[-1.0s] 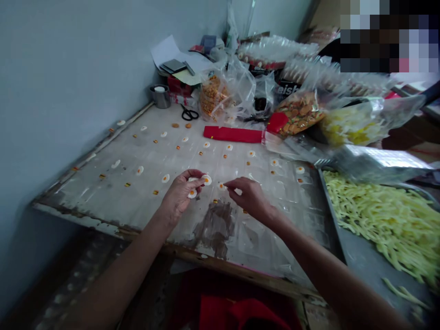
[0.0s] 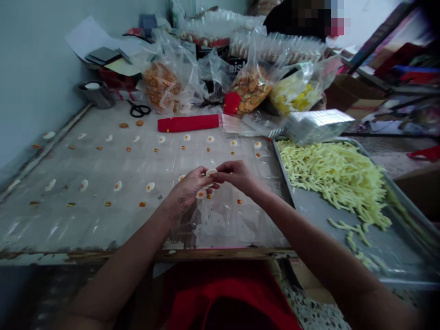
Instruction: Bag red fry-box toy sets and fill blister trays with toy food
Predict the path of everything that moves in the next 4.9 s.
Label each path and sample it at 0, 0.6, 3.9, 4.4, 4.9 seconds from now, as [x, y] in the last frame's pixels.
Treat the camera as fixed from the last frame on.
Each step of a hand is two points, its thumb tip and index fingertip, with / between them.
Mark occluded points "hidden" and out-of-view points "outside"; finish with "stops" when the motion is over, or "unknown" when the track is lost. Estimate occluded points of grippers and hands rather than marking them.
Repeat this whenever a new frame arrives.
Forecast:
handful of toy fried eggs: [202, 191] [224, 176] hidden hidden hidden
toy fried egg: [211, 171] [242, 184] stops
handful of small dark brown toy food pieces: hidden hidden hidden [224, 130] [220, 147]
left hand: [221, 175]/[216, 173] [228, 170]/[227, 160] [213, 71]/[216, 72] [231, 119]/[229, 127] [226, 139]/[231, 143]
right hand: [215, 172]/[216, 173] [242, 184]/[243, 180] unknown

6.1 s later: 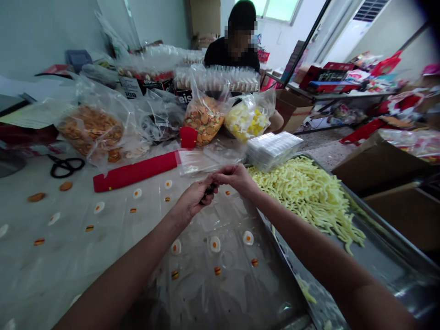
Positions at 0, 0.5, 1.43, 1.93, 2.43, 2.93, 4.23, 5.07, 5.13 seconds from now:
handful of small dark brown toy food pieces: [208, 192] [198, 188] [139, 193] [126, 196] [125, 202] [85, 215] [63, 225] [47, 250] [46, 251]
left hand: [217, 175]/[219, 184] [207, 181]/[211, 177] [148, 179]/[145, 178] [135, 188]/[134, 177] [129, 190]/[125, 181] [94, 201]/[91, 195] [63, 210]/[58, 204] [54, 231]/[56, 224] [56, 230]/[55, 225]
right hand: [213, 175]/[212, 178] [235, 179]/[232, 179] unknown

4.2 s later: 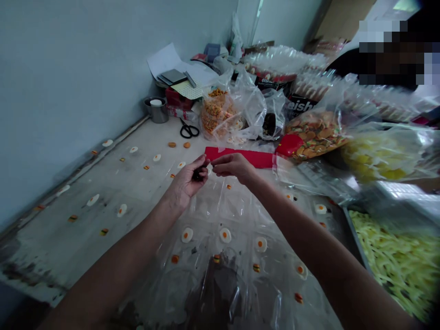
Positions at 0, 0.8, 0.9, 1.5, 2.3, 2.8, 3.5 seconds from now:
handful of small dark brown toy food pieces: [199, 173] [184, 184] [183, 184] [144, 186] [146, 179] [120, 181] [83, 202]
left hand: [204, 163]/[203, 157] [191, 173]/[194, 169] [191, 173]/[193, 170] [149, 174]/[149, 172] [140, 161]/[145, 165] [110, 168]/[120, 165] [85, 189]/[86, 182]
right hand: [214, 170]/[214, 164] [205, 172]/[200, 168] [199, 175]/[196, 172] [187, 168]/[188, 166] [150, 157]/[152, 157] [166, 159]/[160, 159] [143, 205]/[143, 207]

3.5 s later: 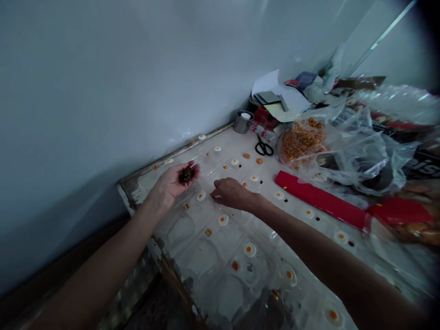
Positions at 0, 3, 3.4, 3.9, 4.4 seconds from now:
handful of small dark brown toy food pieces: [186, 175] [161, 169] [151, 172] [135, 181] [151, 186]
left hand: [190, 167]/[193, 162] [166, 157]/[165, 155] [153, 154]/[151, 154] [122, 167]/[136, 163] [145, 171]/[151, 168]
right hand: [217, 198]/[215, 198] [203, 134]/[208, 140] [157, 151]/[157, 151] [175, 163]/[169, 165] [159, 182]/[152, 185]

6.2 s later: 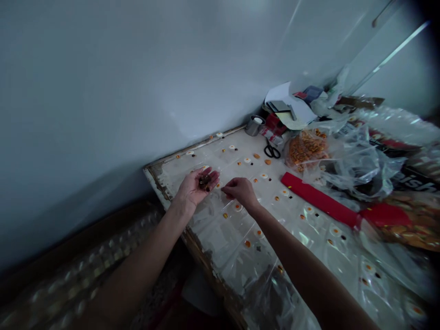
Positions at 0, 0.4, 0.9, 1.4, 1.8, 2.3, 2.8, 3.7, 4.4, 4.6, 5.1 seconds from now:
handful of small dark brown toy food pieces: [204, 182] [209, 185] [222, 190] [232, 200] [245, 202] [262, 216] [296, 248] [298, 246] [335, 270] [338, 271] [361, 297]
left hand: [204, 170]/[209, 168] [208, 171]/[215, 171] [221, 174]/[230, 175] [231, 183]/[245, 186] [248, 190]/[255, 191] [268, 203]/[279, 209] [306, 237]/[314, 245] [308, 235]/[318, 241] [349, 261]/[359, 269] [351, 256]/[363, 269] [374, 286]/[391, 299]
right hand: [222, 189]/[226, 191] [215, 193]/[213, 192] [248, 211]/[247, 211] [242, 207]/[239, 205] [275, 226]/[275, 224] [279, 229]/[283, 234] [313, 260]/[306, 256] [321, 272]/[315, 263] [358, 316]/[347, 306] [359, 311]/[346, 298] [393, 327]/[381, 314]

